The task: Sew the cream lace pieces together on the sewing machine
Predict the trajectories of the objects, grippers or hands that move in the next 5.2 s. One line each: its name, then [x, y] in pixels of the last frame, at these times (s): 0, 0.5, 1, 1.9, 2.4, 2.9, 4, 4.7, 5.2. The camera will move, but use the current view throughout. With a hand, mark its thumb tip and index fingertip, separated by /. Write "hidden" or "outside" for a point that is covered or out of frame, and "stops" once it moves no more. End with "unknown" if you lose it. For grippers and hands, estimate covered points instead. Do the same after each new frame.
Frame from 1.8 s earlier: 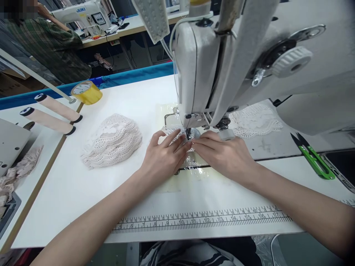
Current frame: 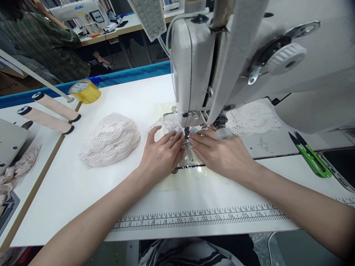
cream lace piece: [182, 136] [182, 133] [179, 146] [191, 147] [191, 146] [192, 142] [192, 141] [191, 142] [192, 137]
left hand: [183, 146]/[189, 140] [183, 146]/[190, 138] [174, 142]/[172, 143] [181, 154]/[192, 146] [183, 155]/[192, 147] [184, 156]/[191, 152] [182, 155]/[191, 146] [180, 152]/[188, 147] [180, 149]/[187, 142]
right hand: [196, 145]/[191, 137] [197, 144]/[192, 138] [189, 151]/[186, 145] [199, 142]/[196, 136] [202, 141]/[195, 135] [205, 146]/[197, 150] [208, 143]/[199, 148] [205, 143]/[195, 145] [205, 143]/[194, 145]

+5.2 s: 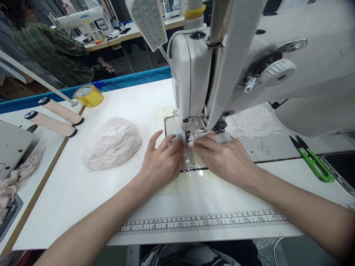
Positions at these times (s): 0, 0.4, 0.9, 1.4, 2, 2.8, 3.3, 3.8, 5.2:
cream lace piece: [193, 140] [192, 137] [191, 140] [177, 169] [192, 173] [162, 194] [108, 133] [114, 139] [113, 143]
cream lace piece: [253, 121] [253, 121] [253, 121] [253, 121] [253, 121] [253, 121] [253, 121] [253, 121] [206, 152]
left hand: [180, 153]/[188, 146] [181, 152]/[187, 140] [185, 155]/[188, 143] [169, 146]/[167, 164] [212, 219]/[192, 214] [139, 193]/[134, 194] [89, 115]/[93, 122] [93, 128]/[97, 120] [182, 165]/[180, 165]
right hand: [205, 147]/[195, 148] [203, 144]/[194, 144] [209, 141]/[200, 140] [195, 167]/[196, 164] [196, 156]/[194, 162] [179, 195]/[164, 183] [117, 127]/[112, 116] [135, 130]/[121, 118] [206, 172]/[212, 178]

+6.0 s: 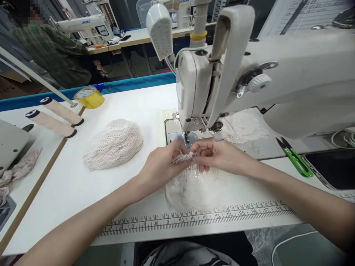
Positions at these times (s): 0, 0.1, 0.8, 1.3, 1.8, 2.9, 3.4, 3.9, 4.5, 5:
cream lace piece: [194, 183] [194, 183] [195, 183] [194, 185] [202, 176] [199, 165] [196, 164] [191, 157] [193, 150] [192, 145]
left hand: [191, 160]/[184, 155] [186, 157]/[182, 157] [180, 162]/[183, 165] [183, 166]/[191, 169] [190, 163]/[195, 155] [194, 161]/[192, 147] [193, 159]/[191, 146] [195, 176]/[188, 166] [184, 161]/[186, 166] [185, 151]/[189, 154]
right hand: [192, 159]/[191, 158] [192, 158]/[191, 157] [200, 163]/[190, 163] [201, 175]/[195, 181] [193, 145]/[192, 147] [200, 147]/[195, 142] [201, 146]/[194, 141] [202, 165]/[202, 166] [201, 156]/[203, 162] [207, 143]/[196, 144]

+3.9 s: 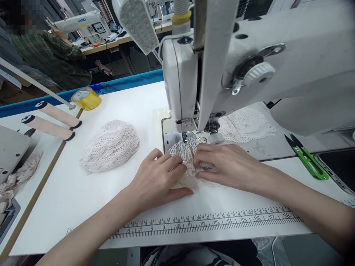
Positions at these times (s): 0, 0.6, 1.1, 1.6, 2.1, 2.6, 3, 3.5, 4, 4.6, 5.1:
cream lace piece: [187, 159] [190, 152] [190, 147] [189, 157] [187, 157] [187, 151] [186, 149] [186, 147] [184, 147] [182, 142] [182, 141]
left hand: [191, 180]/[185, 169] [179, 164]/[182, 169] [181, 153]/[186, 156] [186, 166]/[187, 166] [182, 172]/[192, 161] [179, 161]/[189, 150] [179, 155]/[188, 148] [183, 154]/[184, 159] [182, 164]/[190, 156] [182, 157]/[188, 149] [182, 159]/[189, 151]
right hand: [199, 168]/[200, 169] [197, 159]/[200, 165] [204, 144]/[193, 145] [203, 157]/[197, 163] [203, 158]/[197, 167] [202, 150]/[193, 155] [197, 147]/[192, 150] [193, 151]/[191, 151] [197, 151]/[192, 155] [193, 148]/[190, 146] [193, 151]/[191, 148]

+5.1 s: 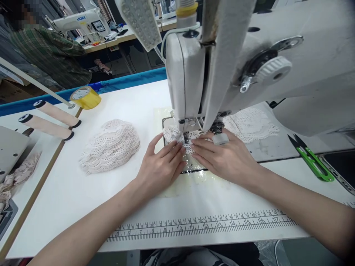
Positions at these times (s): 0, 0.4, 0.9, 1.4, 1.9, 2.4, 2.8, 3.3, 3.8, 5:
cream lace piece: [184, 140] [182, 135] [180, 133] [182, 133] [183, 134] [185, 155] [183, 157] [192, 163] [192, 163] [189, 158]
left hand: [184, 159]/[190, 151] [184, 155]/[188, 147] [185, 154]/[188, 145] [185, 154]/[188, 143] [179, 148]/[183, 137] [180, 152]/[185, 148] [180, 152]/[188, 148] [188, 163]/[191, 148] [189, 163]/[191, 147] [183, 168]/[190, 156]
right hand: [195, 151]/[192, 148] [194, 148]/[194, 144] [193, 147]/[192, 141] [194, 147]/[193, 145] [194, 147]/[193, 142] [200, 151]/[190, 148] [197, 155]/[193, 155] [199, 149]/[197, 147] [199, 149]/[196, 147] [201, 158]/[195, 162]

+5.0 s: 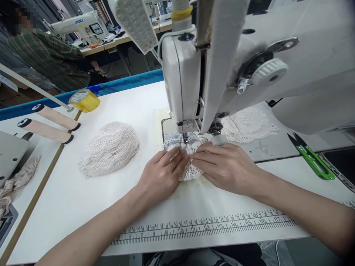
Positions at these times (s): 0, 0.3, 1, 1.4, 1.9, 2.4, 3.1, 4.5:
cream lace piece: [189, 159] [188, 158] [187, 153] [185, 148] [182, 142] [184, 142] [178, 134] [184, 184]
left hand: [183, 170]/[189, 157] [183, 169]/[190, 156] [178, 162]/[187, 152] [182, 162]/[189, 153] [182, 158]/[187, 149] [184, 163]/[187, 154] [184, 156]/[186, 144] [183, 156]/[178, 160]
right hand: [201, 159]/[194, 164] [200, 158]/[193, 162] [199, 152]/[191, 154] [197, 153]/[190, 154] [199, 149]/[192, 151] [204, 150]/[193, 153] [202, 147]/[191, 144] [199, 183]/[204, 195]

